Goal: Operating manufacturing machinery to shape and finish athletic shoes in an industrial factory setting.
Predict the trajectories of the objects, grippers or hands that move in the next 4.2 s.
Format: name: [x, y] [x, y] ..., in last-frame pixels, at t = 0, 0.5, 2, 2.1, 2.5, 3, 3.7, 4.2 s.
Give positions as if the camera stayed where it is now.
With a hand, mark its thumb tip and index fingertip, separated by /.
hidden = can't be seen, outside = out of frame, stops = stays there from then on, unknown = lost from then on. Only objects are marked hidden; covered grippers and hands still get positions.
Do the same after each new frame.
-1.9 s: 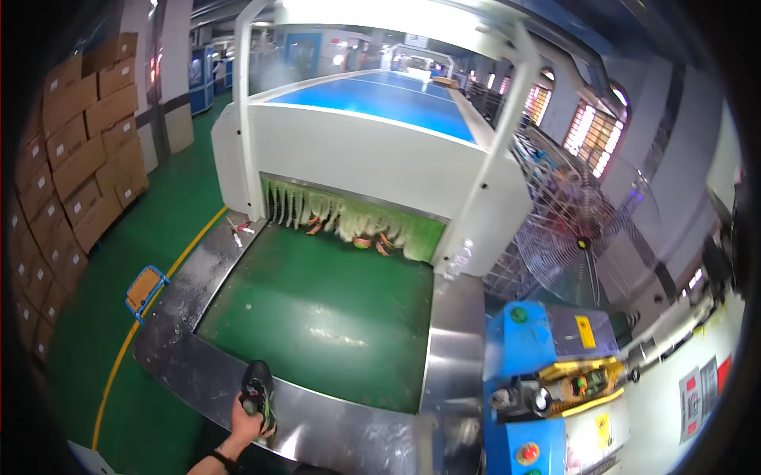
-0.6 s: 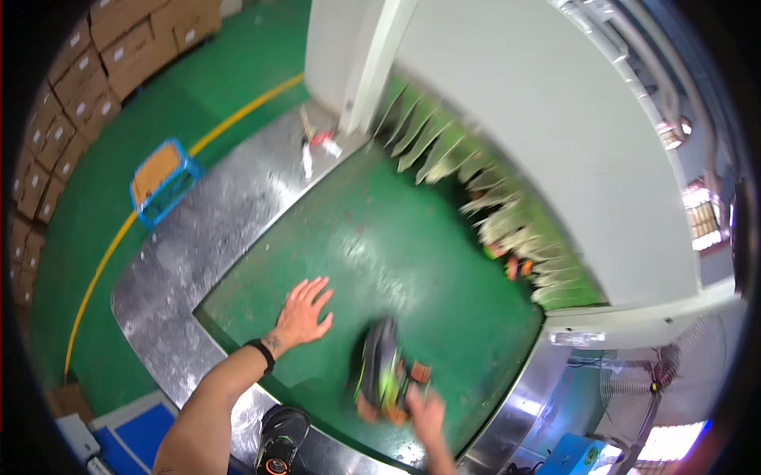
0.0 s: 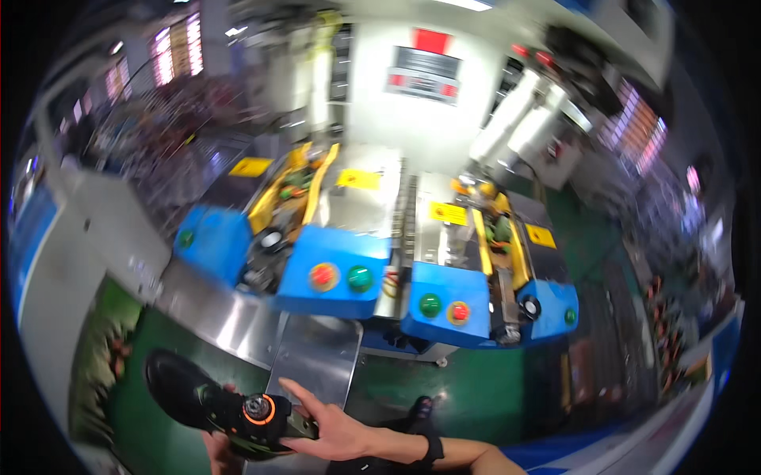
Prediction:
black and green athletic shoe: [218, 406] [538, 304] [490, 227] [490, 225] [498, 217] [506, 228] hidden hidden
black and green athletic shoe: [499, 234] [499, 234] [383, 393] [381, 392] [373, 386] [360, 397] [285, 445] [283, 443]
left hand: [231, 426]/[228, 384] [504, 282]/[476, 262] [370, 423]/[365, 418] [367, 423]/[364, 419] [355, 406]/[352, 400] [342, 420]/[330, 399] outside outside
right hand: [286, 440]/[282, 395] [546, 349]/[534, 342] [494, 234]/[500, 220] [492, 235]/[499, 220] [499, 232]/[507, 211] [388, 332]/[389, 309] [345, 443]/[327, 412] [299, 454]/[290, 440]

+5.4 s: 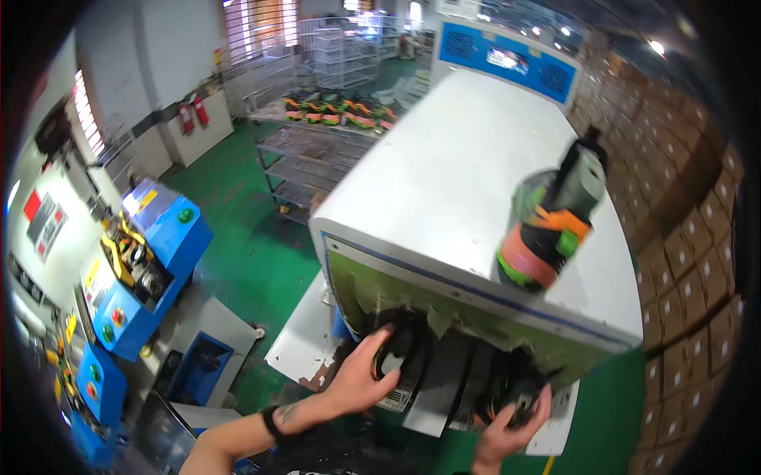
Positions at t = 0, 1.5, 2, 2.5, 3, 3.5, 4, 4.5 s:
left hand: [395, 370]/[386, 327] outside outside outside outside outside unknown

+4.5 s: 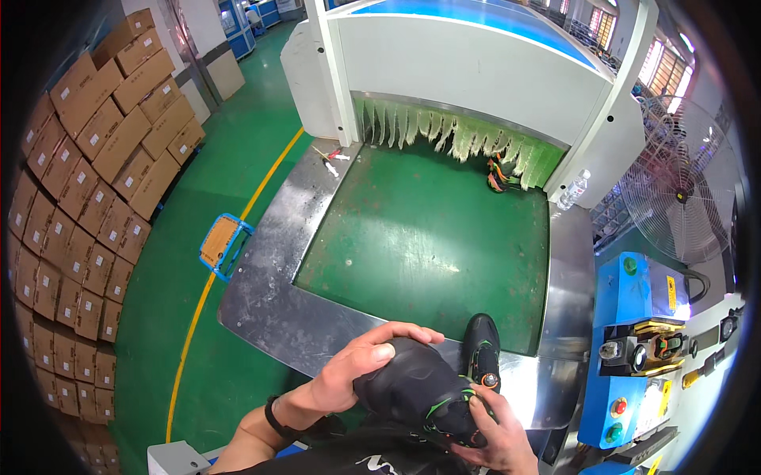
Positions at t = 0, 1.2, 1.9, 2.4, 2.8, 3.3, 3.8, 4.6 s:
black and green athletic shoe: [419, 389] [434, 348] [432, 322] [432, 322] [432, 322] [425, 355] [424, 362] [479, 359]
black and green athletic shoe: [482, 354] [482, 354] [500, 367] [462, 383] [462, 389] [480, 355] [477, 356] [520, 406]
left hand: [380, 345]/[427, 339] [396, 354]/[403, 344] [424, 352]/[429, 335] [436, 336]/[478, 332] [439, 357]/[471, 345] [437, 405]/[442, 395] [432, 418]/[433, 408] [448, 397]/[456, 374]
right hand: [461, 442]/[472, 396] [414, 379]/[441, 347] [483, 410]/[521, 391] [476, 432]/[510, 407] [480, 437]/[505, 406] [463, 385]/[496, 366] [462, 406]/[479, 387] [509, 430]/[520, 422]

